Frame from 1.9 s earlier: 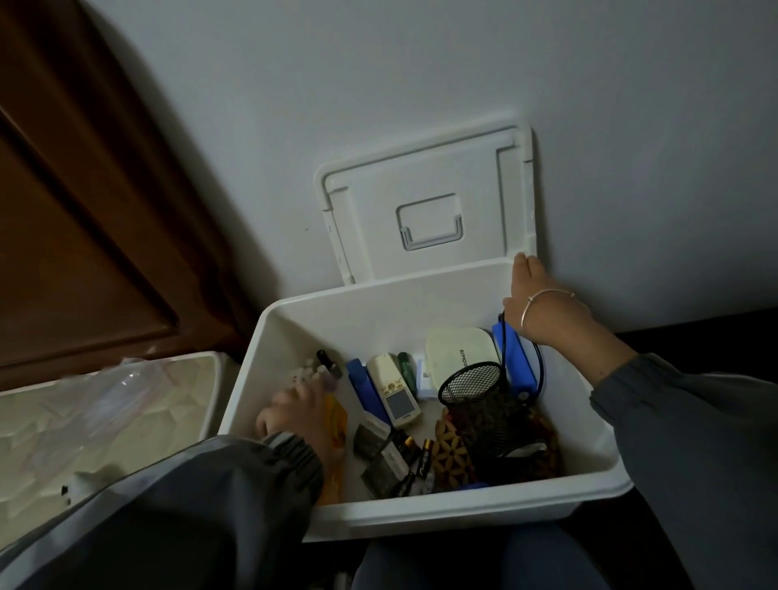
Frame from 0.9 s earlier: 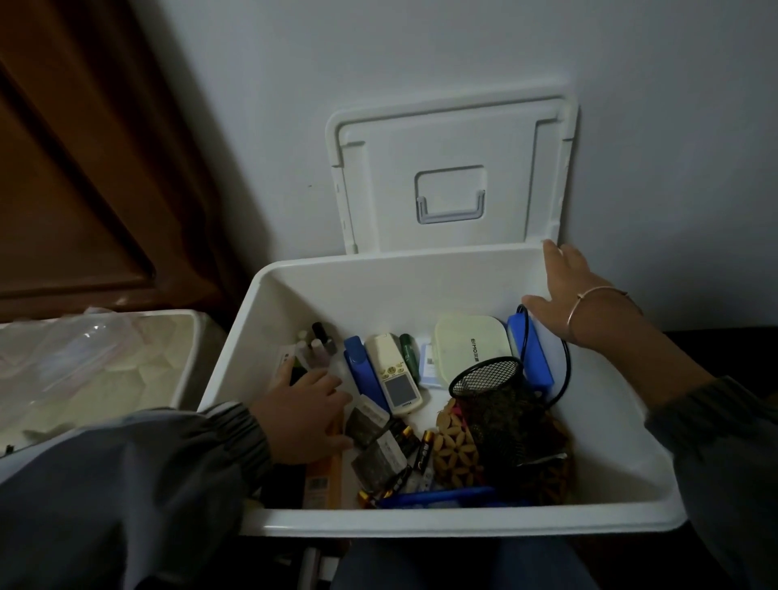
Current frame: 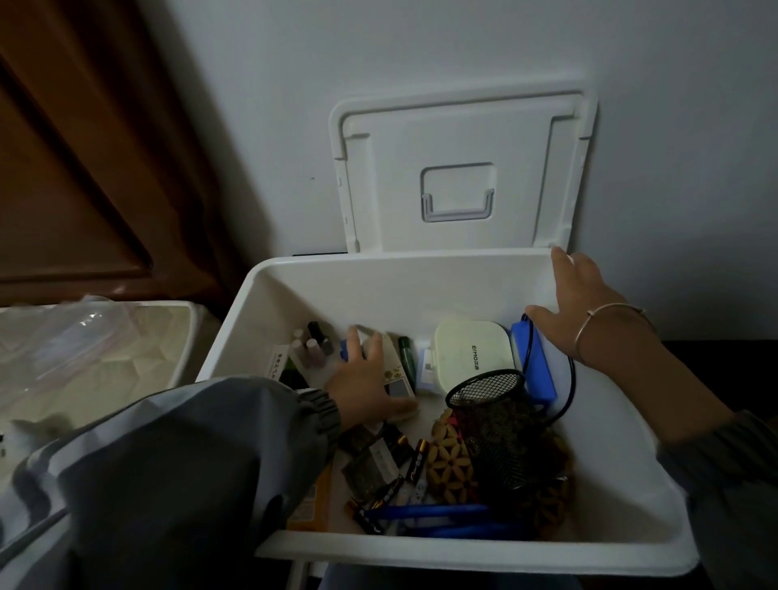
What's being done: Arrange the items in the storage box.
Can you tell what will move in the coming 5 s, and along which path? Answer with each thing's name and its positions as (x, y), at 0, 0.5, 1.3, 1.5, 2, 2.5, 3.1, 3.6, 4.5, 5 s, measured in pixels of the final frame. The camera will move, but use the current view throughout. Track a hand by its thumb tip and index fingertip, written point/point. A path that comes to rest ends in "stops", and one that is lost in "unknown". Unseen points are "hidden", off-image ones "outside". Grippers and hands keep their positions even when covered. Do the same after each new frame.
black mesh pen holder: (498, 420) (498, 420) (499, 420) (504, 422) (396, 346) (353, 323) (352, 322) (348, 318) (343, 314) (373, 347)
blue pen: (428, 511) (428, 511) (428, 511) (428, 511) (428, 511) (428, 511) (427, 518) (438, 515) (427, 442) (418, 271)
blue stapler: (345, 350) (350, 345) (347, 385) stops
white remote control: (394, 371) (387, 369) (376, 389) stops
left hand: (420, 402)/(381, 328) (406, 410)/(389, 338) (517, 394)/(475, 378) (526, 405)/(508, 403) (401, 340)/(369, 334) (368, 334)/(330, 299) (369, 328)/(328, 273) (365, 324)/(324, 266) (361, 317)/(309, 253) (388, 370)/(352, 263)
right hand: (529, 303)/(556, 244) (527, 303)/(556, 244) (529, 302)/(558, 243) (529, 300)/(556, 243) (533, 301)/(556, 251) (454, 499)/(468, 468) (474, 506)/(474, 488) (496, 505)/(477, 496) (445, 388)/(442, 387) (475, 217)/(457, 224)

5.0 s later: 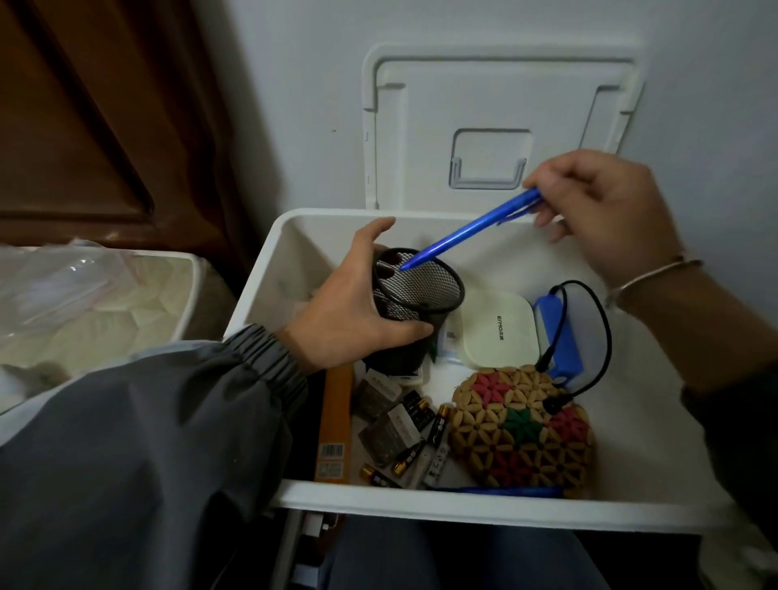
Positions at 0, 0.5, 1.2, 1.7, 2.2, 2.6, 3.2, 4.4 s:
black mesh pen holder: (410, 308) (400, 296) (399, 299) (408, 311) (353, 250) (332, 240) (335, 246) (373, 297)
blue pen: (472, 229) (420, 274) (419, 278) (432, 292) (375, 208) (351, 195) (355, 198) (390, 267)
blue pen: (501, 491) (501, 491) (483, 466) (483, 226) (350, 199) (326, 189) (328, 194) (377, 259)
blue stapler: (384, 344) (384, 344) (384, 344) (384, 344) (384, 344) (372, 340) (394, 336) (408, 338)
white remote control: (412, 351) (412, 351) (412, 351) (412, 351) (412, 351) (419, 349) (426, 346) (431, 344)
left hand: (431, 331)/(398, 217) (424, 312)/(382, 208) (421, 317)/(383, 215) (425, 337)/(398, 223) (384, 253)/(312, 167) (361, 235)/(280, 162) (362, 240)/(287, 174) (396, 300)/(347, 236)
right hand: (543, 175)/(521, 181) (506, 345)/(518, 341) (507, 434)/(498, 435) (547, 165)/(530, 169) (449, 261)/(446, 258) (371, 361)/(357, 323) (375, 364)/(385, 333) (595, 271)/(615, 240)

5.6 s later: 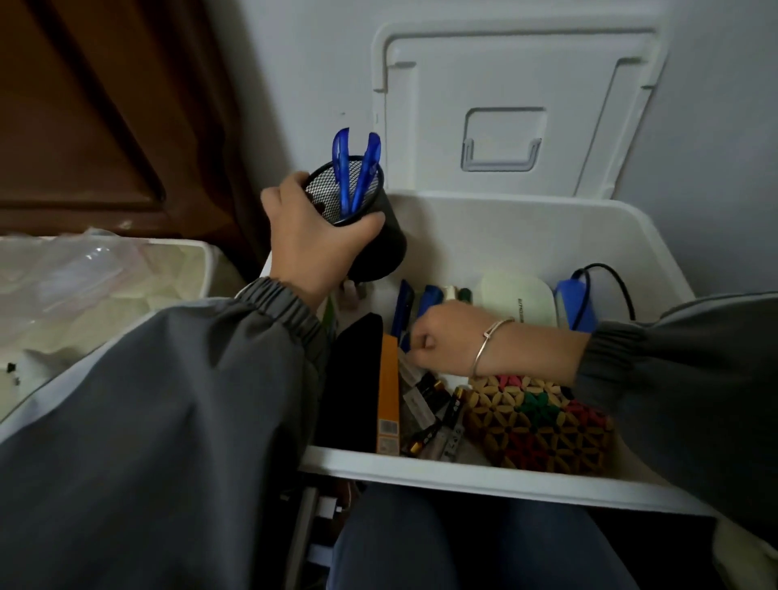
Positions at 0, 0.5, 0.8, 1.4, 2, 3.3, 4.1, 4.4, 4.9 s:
black mesh pen holder: (359, 219) (358, 214) (362, 218) (361, 216) (361, 219) (402, 247) (412, 285) (416, 288) (402, 297)
blue pen: (366, 173) (366, 181) (361, 194) (359, 191) (363, 194) (412, 236) (422, 291) (422, 294) (419, 301)
blue pen: (342, 170) (329, 166) (323, 172) (322, 170) (325, 173) (389, 205) (420, 262) (425, 263) (415, 274)
blue stapler: (416, 310) (411, 319) (411, 319) (411, 319) (410, 298) (455, 336) (451, 334) (448, 335) (445, 346)
white remote control: (444, 329) (444, 329) (444, 329) (444, 329) hidden (480, 343) (473, 340) stops
long orange box: (388, 395) (344, 386) (348, 387) (346, 384) (395, 394) stops
flat black case: (351, 383) (323, 372) (327, 374) (327, 371) (354, 386) stops
left hand: (382, 213)/(314, 169) (380, 207)/(313, 166) (383, 210)/(316, 166) (380, 208)/(316, 165) (380, 212)/(316, 167) (421, 252)/(374, 192) (423, 305)/(395, 241) (431, 307)/(400, 245) (350, 350)/(355, 308)
right hand: (406, 349)/(427, 358) (359, 402)/(370, 407) (326, 376)/(350, 409) (318, 337)/(347, 365) (386, 339)/(392, 341) (464, 348)/(448, 318) (468, 323)/(450, 294) (466, 324)/(451, 292) (432, 317)/(442, 314)

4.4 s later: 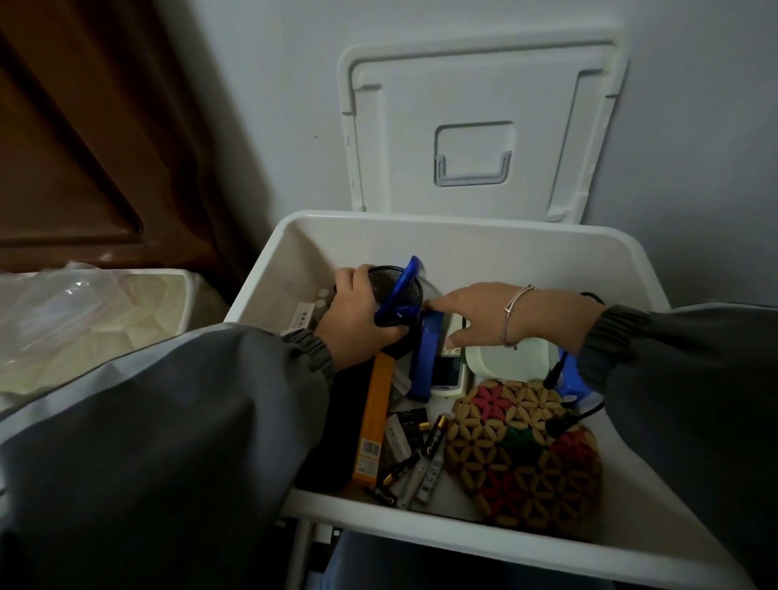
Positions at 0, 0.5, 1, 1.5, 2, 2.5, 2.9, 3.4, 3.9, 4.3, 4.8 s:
black mesh pen holder: (394, 307) (371, 330) stops
blue pen: (402, 281) (374, 307) stops
long orange box: (373, 420) (373, 420) (375, 408) (324, 403) (326, 422) (335, 438) (337, 440) (341, 440) (340, 438) (339, 444) (339, 444)
flat black case: (339, 420) (339, 420) (336, 408) (288, 398) (279, 429) (280, 451) (270, 459) (260, 468) (266, 490) stops
left hand: (408, 327)/(374, 265) (322, 377)/(328, 334) (314, 372)/(314, 325) (289, 326)/(315, 279) (246, 331)/(241, 307) (246, 339)/(230, 311) (243, 338)/(236, 318) (242, 335)/(237, 316) (244, 335)/(237, 317) (300, 310)/(274, 258) (488, 346)/(459, 328)
right hand: (443, 342)/(429, 309) (405, 339)/(416, 334) (357, 425)/(367, 429) (333, 433)/(328, 432) (291, 393)/(307, 405) (283, 384)/(332, 364) (277, 391)/(288, 324) (275, 396)/(281, 347) (312, 399)/(322, 356) (558, 278)/(544, 244) (599, 279)/(601, 232)

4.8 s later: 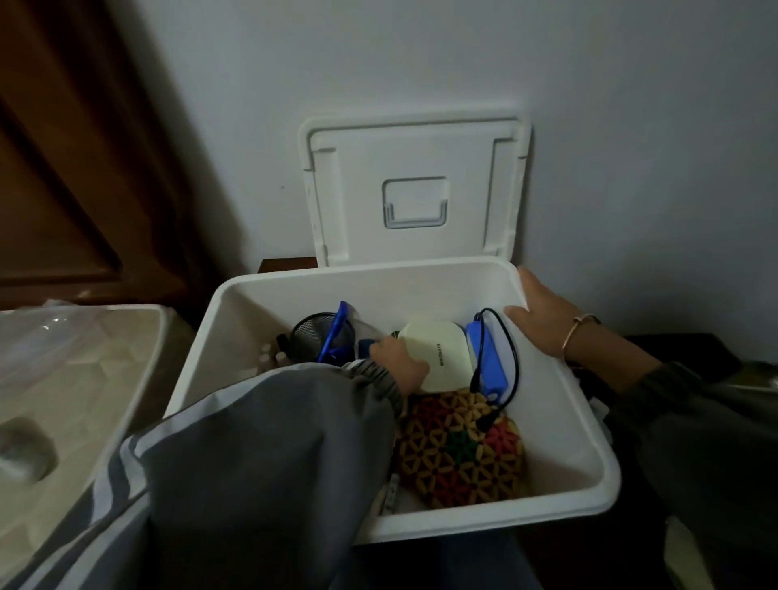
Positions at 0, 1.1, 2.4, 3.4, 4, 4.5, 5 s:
pale green square case: (436, 355) (395, 264) (298, 277) (304, 285) (303, 284) (306, 289) (304, 291)
bunch of batteries with small clear box: (356, 470) (356, 470) (352, 497) (349, 484) (429, 336) (433, 357) (445, 365)
left hand: (421, 363)/(401, 349) (372, 262)/(377, 266) (282, 299)/(268, 277) (288, 302)/(283, 285) (287, 301)/(281, 281) (291, 307)/(285, 285) (290, 307)/(285, 287)
right hand: (505, 305)/(507, 267) (507, 305)/(506, 274) (378, 506)/(327, 491) (342, 468)/(317, 471) (428, 341)/(428, 335) (442, 359)/(438, 344) (446, 356)/(429, 337)

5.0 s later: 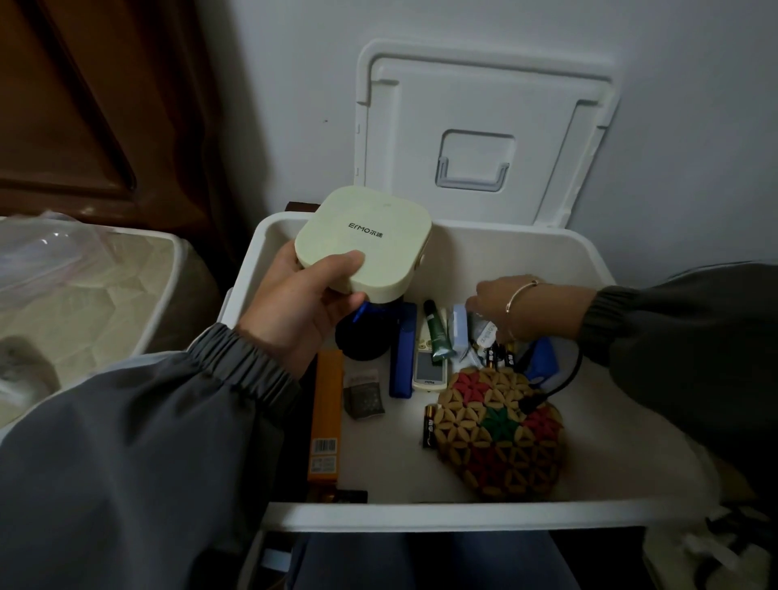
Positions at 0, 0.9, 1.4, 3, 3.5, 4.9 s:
pale green square case: (365, 240) (362, 240) (360, 239) (361, 257) (360, 253) (353, 251)
black and gold battery: (429, 426) (427, 433) (484, 323) (470, 334) stops
black and gold battery: (346, 496) (346, 496) (346, 496) (354, 494) (492, 312) (482, 314)
left hand: (358, 255)/(345, 232) (356, 256)/(341, 233) (355, 254)/(343, 232) (357, 270)/(342, 251) (357, 267)/(341, 244) (349, 264)/(331, 246)
right hand: (496, 332)/(475, 310) (427, 423)/(414, 399) (474, 347)/(479, 312) (366, 491)/(366, 473) (501, 313)/(512, 316) (393, 403)/(393, 401)

